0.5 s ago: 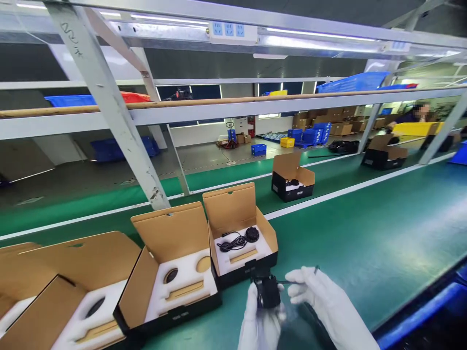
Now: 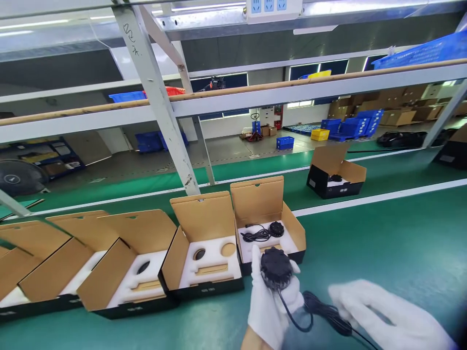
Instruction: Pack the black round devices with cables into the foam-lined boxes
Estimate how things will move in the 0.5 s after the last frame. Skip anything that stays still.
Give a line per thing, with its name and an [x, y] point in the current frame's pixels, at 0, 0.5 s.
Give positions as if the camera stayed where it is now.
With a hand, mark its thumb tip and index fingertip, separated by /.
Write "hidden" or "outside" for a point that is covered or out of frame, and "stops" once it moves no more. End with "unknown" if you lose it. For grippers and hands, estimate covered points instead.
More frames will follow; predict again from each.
black round device with cable: [276, 268] [288, 295]
left hand: [253, 249]/[287, 271] [259, 259]/[289, 272]

